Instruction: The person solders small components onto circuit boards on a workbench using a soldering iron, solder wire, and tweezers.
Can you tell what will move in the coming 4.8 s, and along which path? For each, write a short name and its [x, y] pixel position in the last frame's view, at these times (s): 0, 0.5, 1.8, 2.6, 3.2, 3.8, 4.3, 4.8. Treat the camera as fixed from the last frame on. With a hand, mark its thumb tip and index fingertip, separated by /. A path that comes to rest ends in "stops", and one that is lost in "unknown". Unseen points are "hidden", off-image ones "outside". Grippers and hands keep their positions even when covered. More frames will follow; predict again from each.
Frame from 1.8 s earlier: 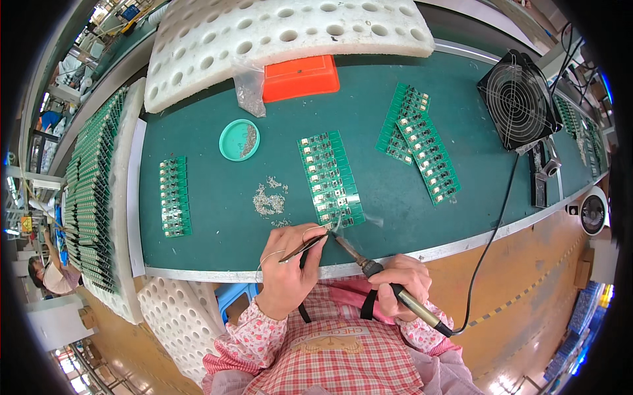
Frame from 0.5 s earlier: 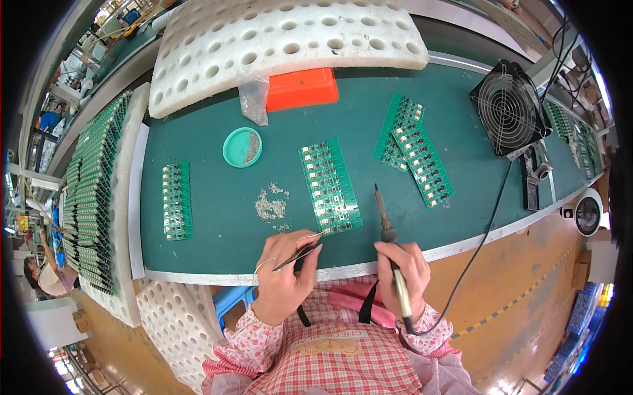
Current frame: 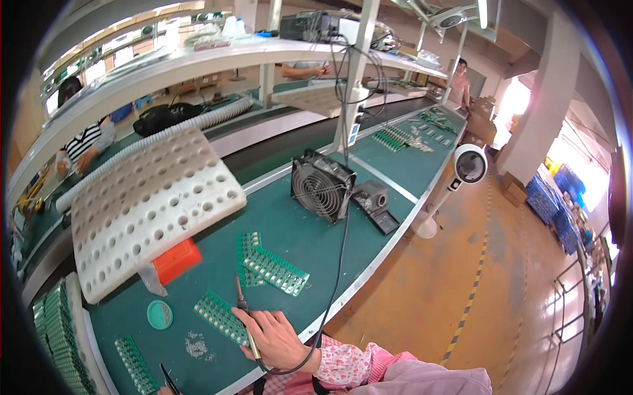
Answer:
soldering iron: [247, 324] [272, 325] [325, 323] [326, 352] [322, 354] [333, 350] [324, 352] [322, 359]
solder wire: hidden hidden [241, 376] [257, 375] stops
green circuit board panel: [224, 318] [236, 323] stops
left hand: [181, 394]/[170, 390] [174, 386]/[164, 389] [255, 366]/[252, 377] [273, 365]/[269, 373] [274, 364]/[271, 368] [273, 365]/[269, 373] [273, 362]/[269, 367] [273, 362]/[269, 367]
right hand: [245, 346]/[238, 307] [262, 336]/[254, 320] [314, 330]/[307, 323] [316, 354]/[316, 349] [312, 355]/[311, 351] [323, 351]/[320, 349] [315, 356]/[313, 349] [315, 361]/[310, 357]

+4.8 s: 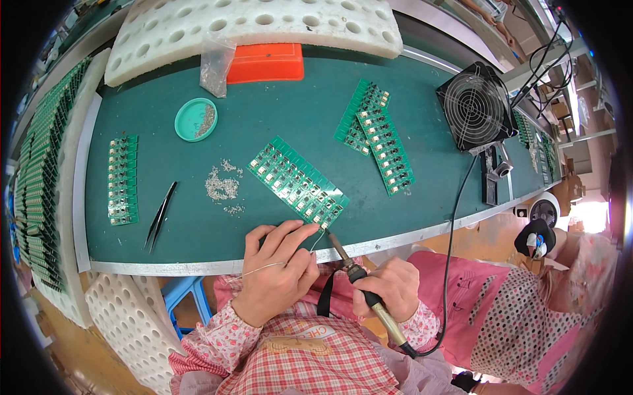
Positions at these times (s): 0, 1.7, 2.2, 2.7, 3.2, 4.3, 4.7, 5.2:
soldering iron: [369, 292] [424, 329] [438, 315] [436, 306] [436, 275] [439, 257] [434, 263] [436, 265]
solder wire: [280, 264] [253, 230] [337, 219] [381, 199] [341, 218] [357, 216] [343, 219] [350, 220]
left hand: [307, 257]/[300, 262] [287, 223]/[284, 238] [377, 228]/[374, 226] [392, 209]/[406, 195] [371, 222]/[367, 228] [381, 223]/[376, 224] [375, 220]/[372, 221] [378, 226]/[374, 226]
right hand: [356, 286]/[361, 283] [384, 329]/[405, 334] [430, 323]/[427, 307] [432, 311]/[427, 297] [427, 271]/[428, 263] [430, 248]/[431, 243] [425, 254]/[428, 248] [424, 257]/[428, 254]

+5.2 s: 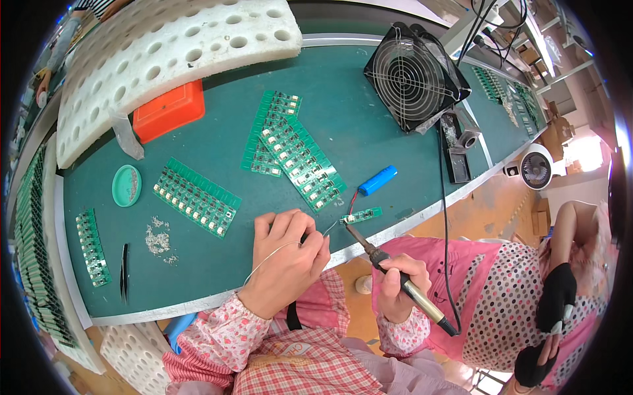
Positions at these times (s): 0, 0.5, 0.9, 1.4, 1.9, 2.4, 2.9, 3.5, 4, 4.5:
soldering iron: [397, 275] [393, 274] [392, 278] [400, 301] [252, 279] [246, 239] [264, 215] [284, 291] [282, 233] [283, 231]
solder wire: [287, 245] [293, 243] [270, 248] [242, 263] [173, 310] [175, 308] [180, 307] [217, 302] [188, 305] [197, 293]
green circuit board panel: [197, 197] [197, 197] [197, 197] [197, 197] [197, 197] [197, 197] [208, 202] [223, 226] [213, 224] [213, 225]
left hand: [321, 243]/[313, 246] [323, 244]/[315, 246] [312, 243]/[303, 243] [275, 252]/[268, 259] [191, 294]/[189, 304] [194, 292]/[192, 304] [201, 295]/[197, 306] [250, 304]/[236, 304] [213, 296]/[210, 304] [222, 282]/[219, 290]
right hand: [381, 269]/[385, 264] [379, 267]/[380, 261] [376, 273]/[378, 268] [393, 302]/[391, 291] [246, 285]/[228, 280] [238, 251]/[219, 230] [250, 237]/[241, 197] [275, 303]/[262, 296] [262, 258]/[257, 223] [260, 261]/[260, 218]

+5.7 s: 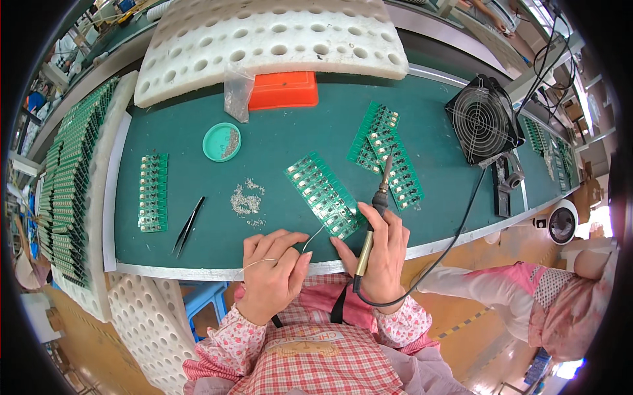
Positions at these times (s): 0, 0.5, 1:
soldering iron: [374, 221] [402, 243] [408, 251]
solder wire: [276, 260] [272, 264] [290, 265]
left hand: [306, 254]/[297, 260] [306, 259]/[291, 278] [317, 267]/[306, 272]
right hand: [338, 243]/[366, 205] [375, 248]/[390, 230] [396, 251]/[404, 232]

